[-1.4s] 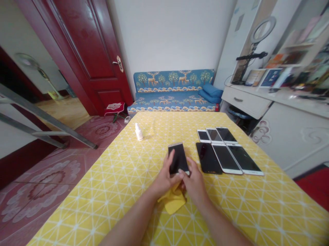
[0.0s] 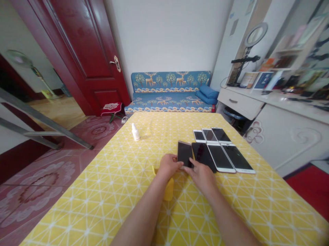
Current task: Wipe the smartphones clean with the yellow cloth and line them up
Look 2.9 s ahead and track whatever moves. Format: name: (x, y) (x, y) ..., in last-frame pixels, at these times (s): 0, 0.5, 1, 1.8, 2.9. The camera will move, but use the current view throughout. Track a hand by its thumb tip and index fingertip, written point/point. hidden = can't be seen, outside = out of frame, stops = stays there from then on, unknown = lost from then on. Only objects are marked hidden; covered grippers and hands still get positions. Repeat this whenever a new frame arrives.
gold smartphone: (185, 155) (182, 162) (182, 162) (182, 162) hidden
black smartphone: (204, 156) (201, 154) (195, 154) (199, 152) (184, 162)
left hand: (182, 163)/(180, 159) (176, 167)/(175, 170) (174, 159)/(172, 157) (172, 156)/(170, 154) (177, 160)/(176, 155)
right hand: (186, 166)/(189, 160) (197, 161)/(203, 158) (194, 162)/(198, 156) (207, 156)/(207, 156) (218, 159)/(226, 156)

